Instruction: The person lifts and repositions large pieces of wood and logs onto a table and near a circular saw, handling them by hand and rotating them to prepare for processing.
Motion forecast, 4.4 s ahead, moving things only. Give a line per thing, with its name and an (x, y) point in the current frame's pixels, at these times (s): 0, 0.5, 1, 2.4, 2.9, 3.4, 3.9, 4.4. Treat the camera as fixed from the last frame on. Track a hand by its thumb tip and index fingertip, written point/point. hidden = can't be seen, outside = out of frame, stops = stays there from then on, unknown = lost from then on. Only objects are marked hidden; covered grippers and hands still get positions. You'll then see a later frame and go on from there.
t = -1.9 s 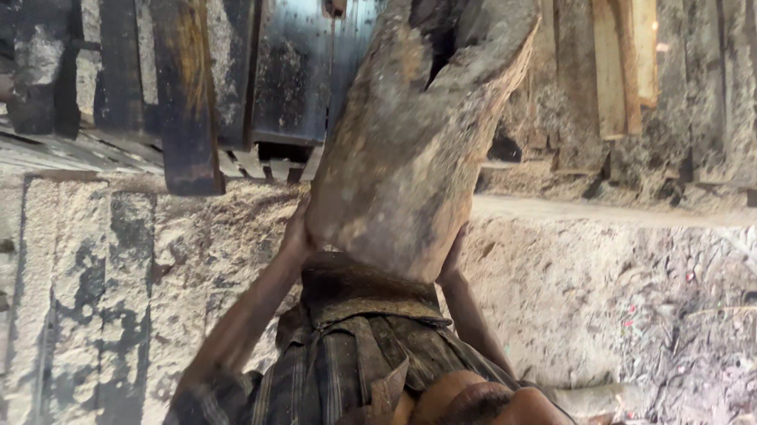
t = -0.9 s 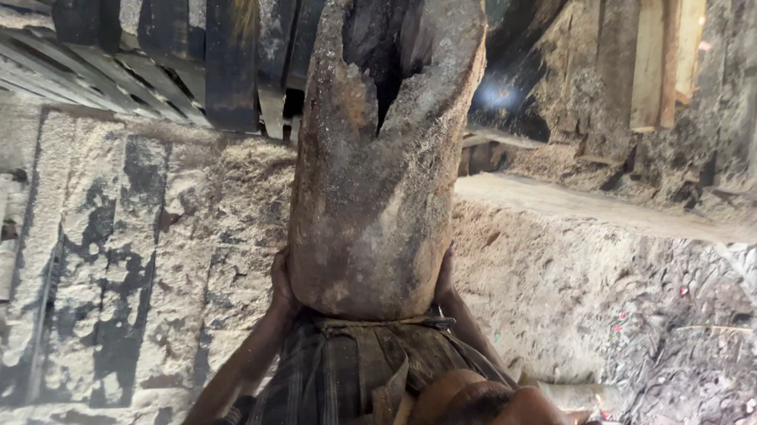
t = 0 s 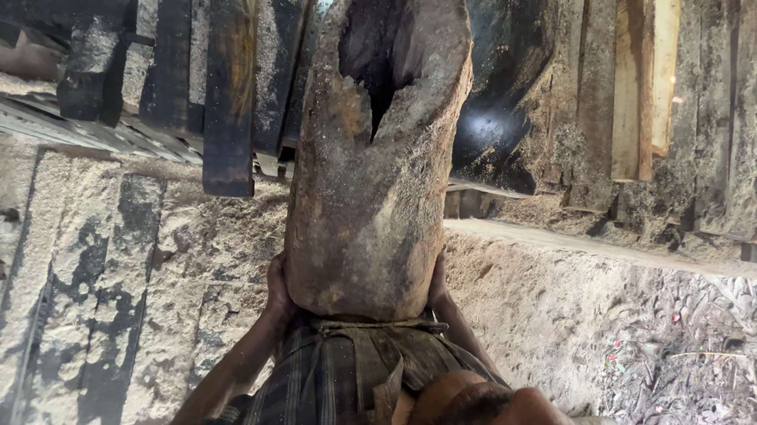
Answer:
large hollow log: (375, 156) (372, 148) (370, 153) (394, 43) outside outside outside outside
left hand: (281, 252)/(305, 247) (272, 245)/(300, 239) (265, 241)/(297, 239) (316, 146)/(304, 114) (324, 72)/(316, 47) (319, 40)/(322, 26) (322, 30)/(331, 27) (325, 33)/(337, 29)
right hand: (448, 249)/(408, 246) (448, 246)/(410, 237) (439, 252)/(406, 240) (432, 169)/(452, 142) (446, 97)/(462, 71) (443, 70)/(458, 53) (430, 54)/(439, 45) (447, 62)/(447, 57)

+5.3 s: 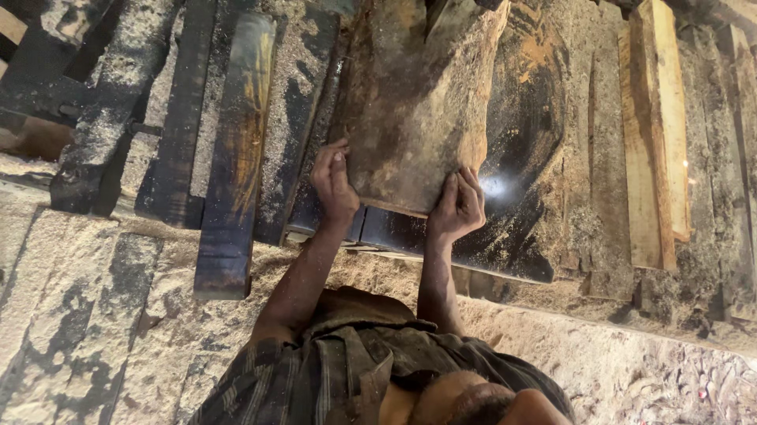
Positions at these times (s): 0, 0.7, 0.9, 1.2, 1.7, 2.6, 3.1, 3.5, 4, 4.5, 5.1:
large hollow log: (416, 94) (415, 93) (414, 86) (415, 76) (422, 69) (416, 31) (542, 232) stops
dark plank with a yellow streak: (238, 156) (238, 156) (238, 156) (238, 156) (238, 156) (238, 156) (238, 156) (246, 116) (270, 142) (322, 224) (311, 157)
left hand: (337, 152)/(349, 148) (348, 129)/(354, 127) (351, 116)/(356, 110) (355, 96)/(360, 94) (361, 103)/(363, 85) (364, 26)/(369, 11) (306, 116)/(269, 85) (261, 176)/(208, 143) (267, 187)/(235, 153) (317, 334)/(317, 308) (355, 246)/(354, 244)
right hand: (457, 175)/(456, 174) (459, 151)/(459, 149) (458, 137)/(458, 136) (460, 116)/(458, 118) (462, 118)/(461, 119) (460, 38)/(461, 38) (445, 105)/(448, 99) (313, 120)/(325, 100) (296, 168)/(292, 151) (321, 265)/(337, 238) (377, 162)/(405, 145)

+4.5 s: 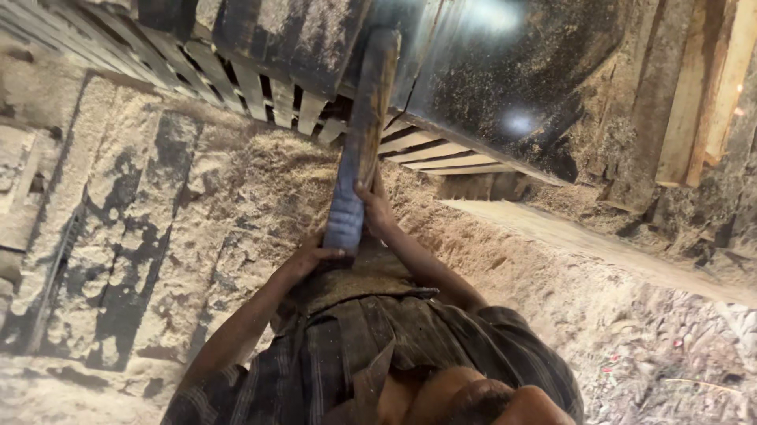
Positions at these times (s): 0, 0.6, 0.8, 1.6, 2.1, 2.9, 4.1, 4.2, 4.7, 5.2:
dark plank with a yellow streak: (364, 142) (384, 73) stops
bark-covered wood slab: hidden (543, 64) (543, 64) (512, 149) (491, 120) (495, 106) (468, 184) (476, 188) (487, 157) (467, 148)
left hand: (344, 251)/(344, 227) (389, 173)/(385, 172) (416, 174)/(410, 181) (379, 190)/(380, 189) (405, 191)/(404, 194) (555, 109)/(555, 64) (407, 215)/(438, 207) (420, 220)/(435, 198) (457, 215)/(438, 190) (423, 187)/(405, 173)
right hand: (356, 185)/(373, 161) (435, 83)/(470, 69) (538, 163)/(580, 163) (510, 190)/(528, 201) (503, 128)/(536, 121) (511, 123)/(508, 134) (452, 274)/(465, 235) (463, 274)/(465, 244) (512, 237)/(513, 224) (480, 204)/(498, 188)

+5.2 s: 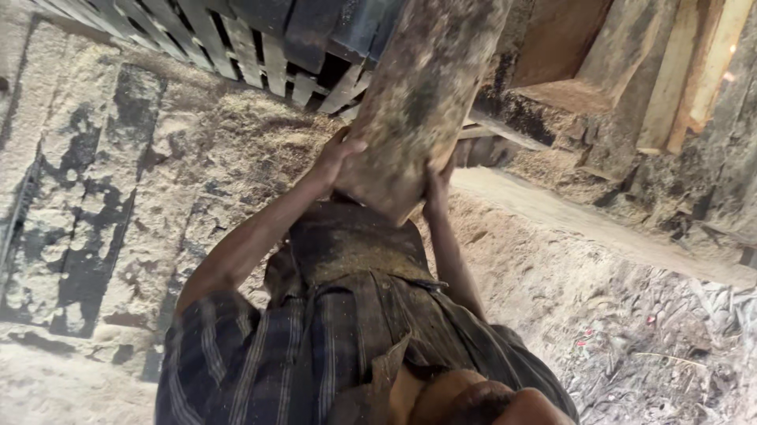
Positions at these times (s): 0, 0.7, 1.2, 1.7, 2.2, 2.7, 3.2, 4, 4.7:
bark-covered wood slab: (420, 100) (394, 125) (396, 103) (393, 54) outside outside outside outside outside
left hand: (364, 146)/(352, 128) (323, 203)/(315, 175) (332, 220)/(314, 180) (333, 166)/(316, 115) (333, 46)/(314, 3) outside (341, 65)/(331, 39) outside outside
right hand: (429, 165)/(454, 146) (397, 210)/(426, 187) (404, 207)/(435, 180) (391, 182)/(433, 141) (397, 115)/(445, 64) (398, 80)/(448, 16) (396, 107)/(424, 84) (420, 22)/outside outside

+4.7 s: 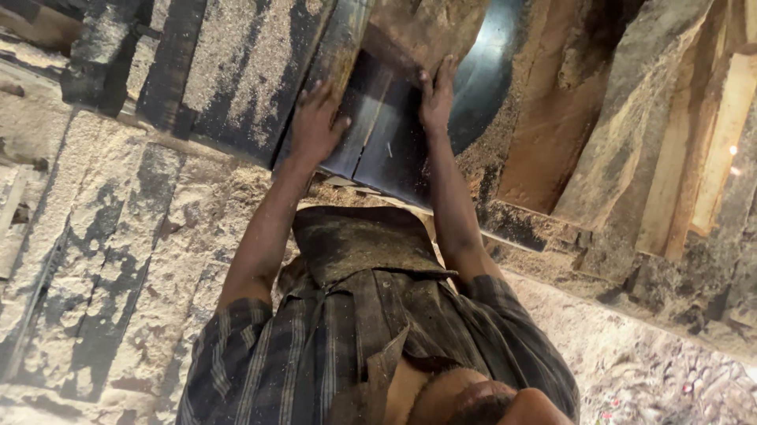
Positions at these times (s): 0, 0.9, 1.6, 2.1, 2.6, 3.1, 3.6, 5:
bark-covered wood slab: (426, 29) hidden (484, 111) (469, 191) (394, 267) (357, 234) (348, 203) (414, 77)
left hand: (350, 122)/(338, 87) (325, 87)/(328, 60) (463, 163)/(442, 117) (422, 230)/(415, 194) (283, 339)/(291, 292) (286, 307)/(291, 267) (290, 282)/(293, 247) (363, 111)/(355, 78)
right hand: (424, 72)/(452, 55) (455, 114)/(478, 103) (498, 59)/(507, 47) (465, 159)/(483, 136) (390, 212)/(429, 189) (395, 136)/(423, 123) (433, 126)/(438, 120) (379, 134)/(420, 92)

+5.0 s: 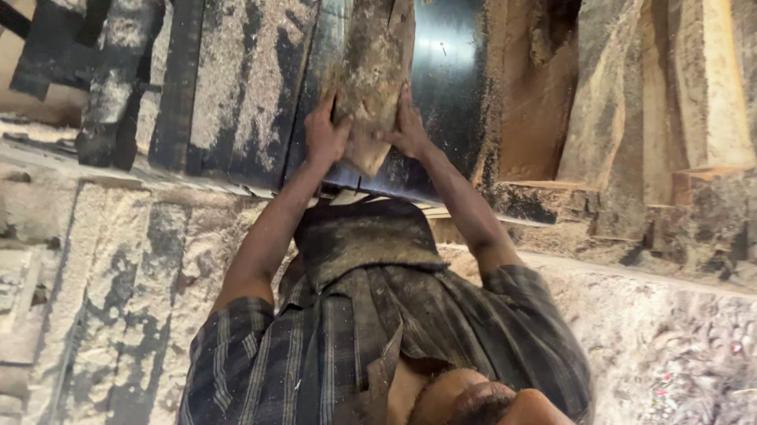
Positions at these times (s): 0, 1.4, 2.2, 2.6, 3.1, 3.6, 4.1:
large hollow log: (568, 94) (568, 94) (568, 94) (568, 94) (553, 86) (538, 108) (475, 211)
bark-covered wood slab: (375, 77) hidden hidden hidden outside stops
left hand: (350, 118)/(336, 87) (330, 86)/(320, 54) (335, 156)/(314, 115) (432, 160)/(405, 124) (540, 19)/(538, 12) unknown
right hand: (375, 135)/(406, 84) (376, 175)/(392, 148) (411, 223)/(420, 206) (597, 218)/(593, 204) (582, 139)/(583, 134) (558, 152)/(550, 144) (475, 282)/(440, 275)

